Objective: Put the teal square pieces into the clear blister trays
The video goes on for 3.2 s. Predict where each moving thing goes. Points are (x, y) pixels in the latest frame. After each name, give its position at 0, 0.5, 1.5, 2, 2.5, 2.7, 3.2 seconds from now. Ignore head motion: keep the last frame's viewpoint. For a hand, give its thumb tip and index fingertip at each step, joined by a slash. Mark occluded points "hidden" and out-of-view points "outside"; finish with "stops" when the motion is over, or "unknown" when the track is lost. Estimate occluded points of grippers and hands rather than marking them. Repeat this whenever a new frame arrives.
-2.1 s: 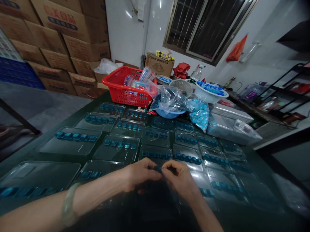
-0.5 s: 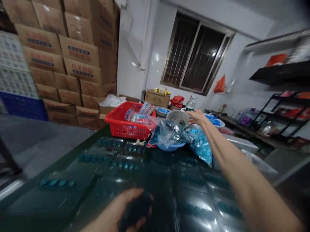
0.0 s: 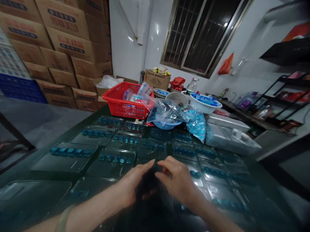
bunch of teal square pieces: (147, 182) (162, 194) (178, 199) (206, 215) outside outside outside
left hand: (153, 159)/(159, 172) (170, 172)/(172, 186) (189, 184)/(185, 179) unknown
right hand: (159, 174)/(158, 171) (175, 187)/(175, 188) (191, 184)/(188, 185) (228, 216)/(225, 211) outside outside outside

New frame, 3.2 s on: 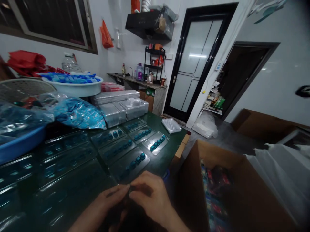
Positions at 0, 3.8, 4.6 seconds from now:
bunch of teal square pieces: (118, 211) outside hidden
left hand: (131, 184)/(131, 199) outside outside

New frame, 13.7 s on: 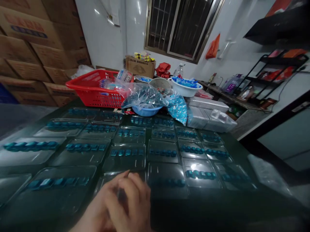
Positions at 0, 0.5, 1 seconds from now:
right hand: outside/(109, 192) outside/(79, 195) (104, 221)/(115, 183)

